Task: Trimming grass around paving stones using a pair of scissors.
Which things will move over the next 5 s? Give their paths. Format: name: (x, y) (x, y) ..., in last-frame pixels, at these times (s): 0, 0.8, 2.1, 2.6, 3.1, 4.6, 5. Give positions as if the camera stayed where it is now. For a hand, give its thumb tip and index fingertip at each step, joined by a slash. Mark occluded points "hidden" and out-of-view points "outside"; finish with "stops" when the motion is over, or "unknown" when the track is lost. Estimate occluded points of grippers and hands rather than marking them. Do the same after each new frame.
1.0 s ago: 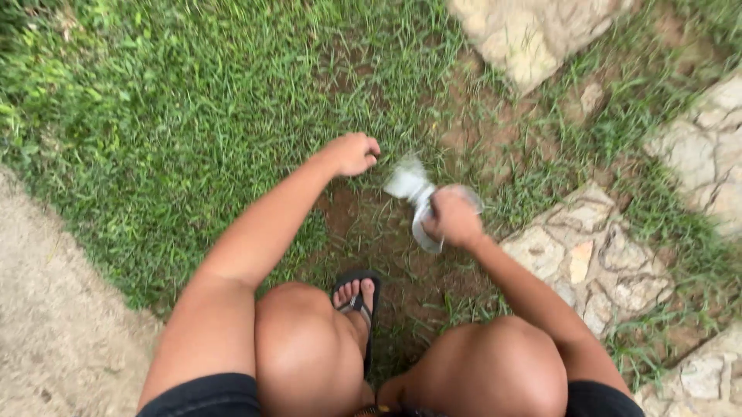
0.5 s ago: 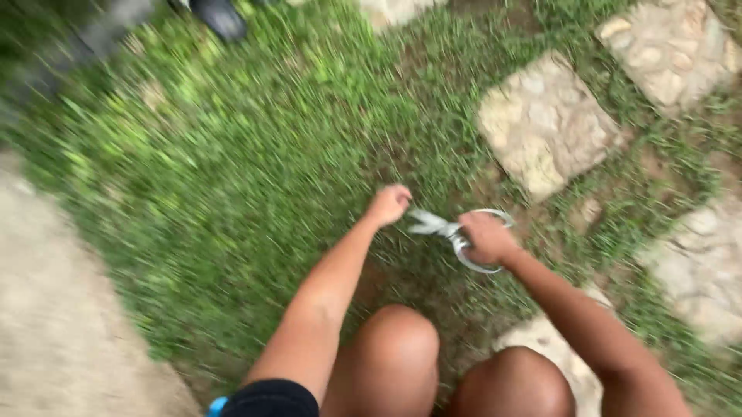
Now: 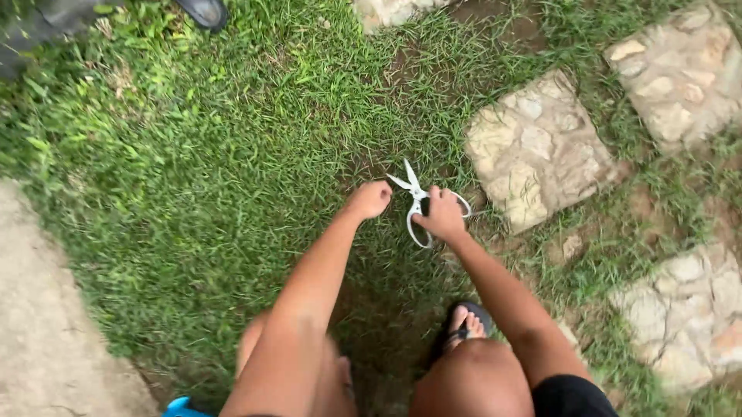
white-handled scissors: (422, 202) (480, 184) (453, 138) (501, 174) (521, 146) (529, 140) (532, 136)
left hand: (387, 197)/(391, 193) (385, 168)/(386, 160) (384, 178)/(385, 173) (397, 171)/(398, 164) (399, 174)/(400, 168) (384, 175)/(386, 169) (387, 175)/(388, 169)
right hand: (413, 219)/(431, 193) (475, 197)/(491, 178) (456, 150)/(466, 137) (481, 189)/(513, 171) (516, 162)/(532, 151) (509, 153)/(536, 147) (511, 148)/(547, 138)

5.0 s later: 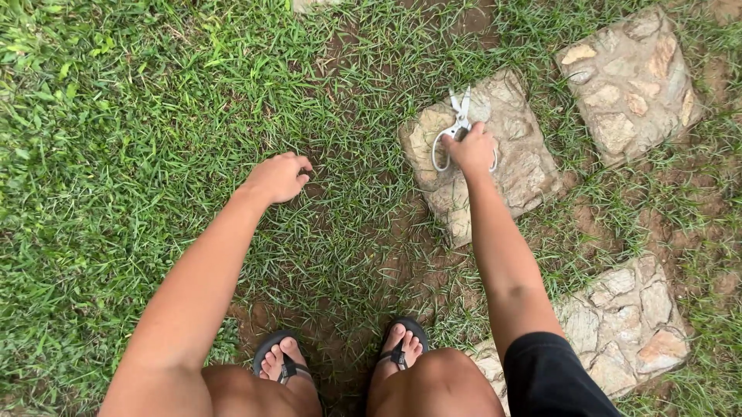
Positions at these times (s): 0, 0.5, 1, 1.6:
white-handled scissors: (463, 126) (434, 139) (427, 147) (399, 150)
right hand: (442, 140)/(477, 127) (431, 154)/(444, 141) (416, 160)/(444, 141) (383, 169)/(414, 142)

